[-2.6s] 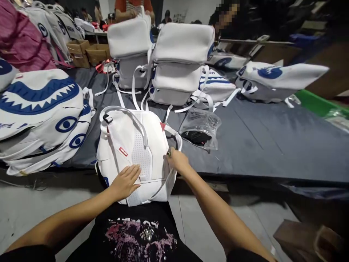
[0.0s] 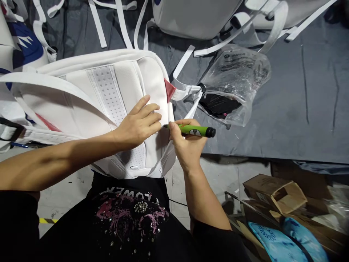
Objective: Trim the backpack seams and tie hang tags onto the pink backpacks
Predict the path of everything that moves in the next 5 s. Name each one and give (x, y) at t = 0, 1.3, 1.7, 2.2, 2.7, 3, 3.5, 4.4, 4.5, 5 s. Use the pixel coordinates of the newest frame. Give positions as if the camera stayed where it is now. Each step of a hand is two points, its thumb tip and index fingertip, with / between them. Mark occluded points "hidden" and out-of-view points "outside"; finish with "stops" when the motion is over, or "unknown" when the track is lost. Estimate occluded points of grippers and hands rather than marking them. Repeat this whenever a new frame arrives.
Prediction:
white shark-print backpack: (101, 113) (65, 190) (117, 168) (118, 160) (118, 152) (118, 151) (118, 150) (115, 148) (115, 148) (119, 147)
green pen-shaped tool: (192, 131) hidden (138, 155) (144, 156) (140, 138) (140, 137) (139, 135) (135, 136) stops
left hand: (155, 125)/(154, 129) (139, 212)/(122, 176) (101, 130)/(102, 105) (125, 130)/(134, 84) (129, 119)/(138, 90) (133, 123)/(140, 89) (132, 120)/(139, 89) (129, 117)/(140, 91) (128, 117)/(139, 91) (119, 128)/(129, 88)

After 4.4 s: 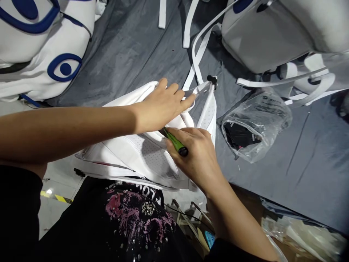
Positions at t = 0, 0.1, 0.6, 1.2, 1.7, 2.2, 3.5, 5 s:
white shark-print backpack: (145, 144) (144, 144) (150, 145) (160, 152) (160, 152) (163, 152) (158, 147) (149, 139)
green pen-shaped tool: (176, 142) (174, 142) (174, 142) (158, 134) (154, 132) (158, 134) (153, 129) hidden
left hand: (170, 118)/(196, 97) (169, 118)/(196, 97) (156, 126)/(188, 90) (141, 118)/(179, 84) (135, 118)/(176, 85) (134, 114)/(176, 84) (134, 111)/(167, 77) (135, 111)/(164, 79)
right hand: (167, 140)/(165, 134) (168, 140)/(165, 134) (166, 140)/(162, 135) (152, 134)/(146, 124) (148, 131)/(141, 124) (152, 132)/(146, 124) (147, 129)/(145, 119) unknown

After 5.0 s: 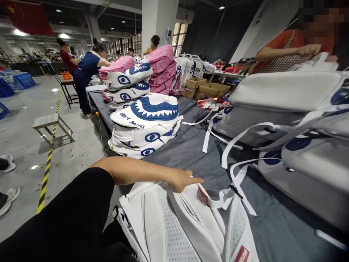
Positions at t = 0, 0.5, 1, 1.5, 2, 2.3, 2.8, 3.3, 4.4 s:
white shark-print backpack: (180, 226) (173, 229) (162, 230) (173, 247) (169, 242) (167, 236) (166, 243) (170, 238) (172, 235)
green pen-shaped tool: hidden hidden outside (208, 216) (179, 193) (172, 180) (177, 184) (179, 194) (224, 229)
black card tag: hidden hidden (201, 236) (192, 205) hidden hidden hidden hidden hidden
left hand: (176, 190)/(203, 180) (208, 208)/(217, 189) (200, 218)/(193, 207) (163, 192)/(167, 171) (161, 192)/(166, 175) (158, 188)/(165, 174) (160, 192)/(167, 174) (158, 191)/(169, 187) (158, 189)/(161, 175)

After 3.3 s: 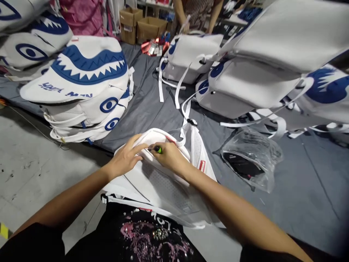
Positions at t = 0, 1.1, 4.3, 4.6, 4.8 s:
white shark-print backpack: (161, 180) (162, 177) (198, 28) stops
white shark-print backpack: (79, 79) (79, 79) (170, 156) (171, 156) (167, 167)
green pen-shaped tool: (157, 149) (192, 154) (192, 167) (200, 170) (205, 171)
left hand: (139, 156)/(147, 148) (139, 154)/(136, 142) (160, 185)/(164, 171) (156, 185)/(163, 175) (167, 182)/(171, 175)
right hand: (152, 153)/(151, 155) (167, 159)/(162, 163) (190, 165)/(188, 168) unknown

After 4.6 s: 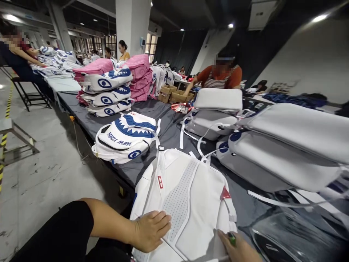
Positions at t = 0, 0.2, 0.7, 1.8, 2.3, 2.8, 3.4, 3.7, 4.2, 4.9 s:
white shark-print backpack: (183, 207) (176, 219) (166, 200) (166, 187) (167, 184) (167, 182) (165, 185) (162, 188) (188, 199) (188, 250)
green pen-shaped tool: (217, 241) (224, 247) (212, 243) (225, 235) (221, 232) (222, 230) (220, 228) (212, 224) outside (200, 232)
left hand: (158, 238)/(169, 227) (173, 238)/(179, 231) (204, 216)/(196, 204) (194, 209)/(190, 209) (196, 208)/(192, 210) (195, 210)/(194, 211) (193, 207)/(189, 207) (190, 203)/(188, 201) (202, 212)/(187, 200) (181, 195)/(194, 177)

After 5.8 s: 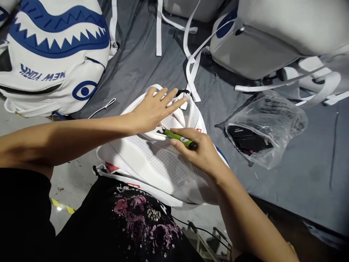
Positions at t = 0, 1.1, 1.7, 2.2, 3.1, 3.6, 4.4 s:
white shark-print backpack: (161, 154) (158, 148) (161, 149) (166, 157) (172, 154) (172, 152) (166, 150)
green pen-shaped tool: (180, 139) (171, 138) (168, 133) (165, 136) (151, 130) stops
left hand: (161, 122)/(186, 99) (164, 122)/(185, 98) (161, 116)/(180, 99) (151, 123)/(170, 93) (141, 118)/(169, 93) (142, 117)/(169, 95) (145, 117)/(167, 95)
right hand: (167, 140)/(165, 132) (164, 136)/(162, 132) (165, 135)/(164, 135) (157, 134)/(154, 127) (148, 131)/(143, 124) (147, 129)/(143, 122) (146, 126)/(141, 121)

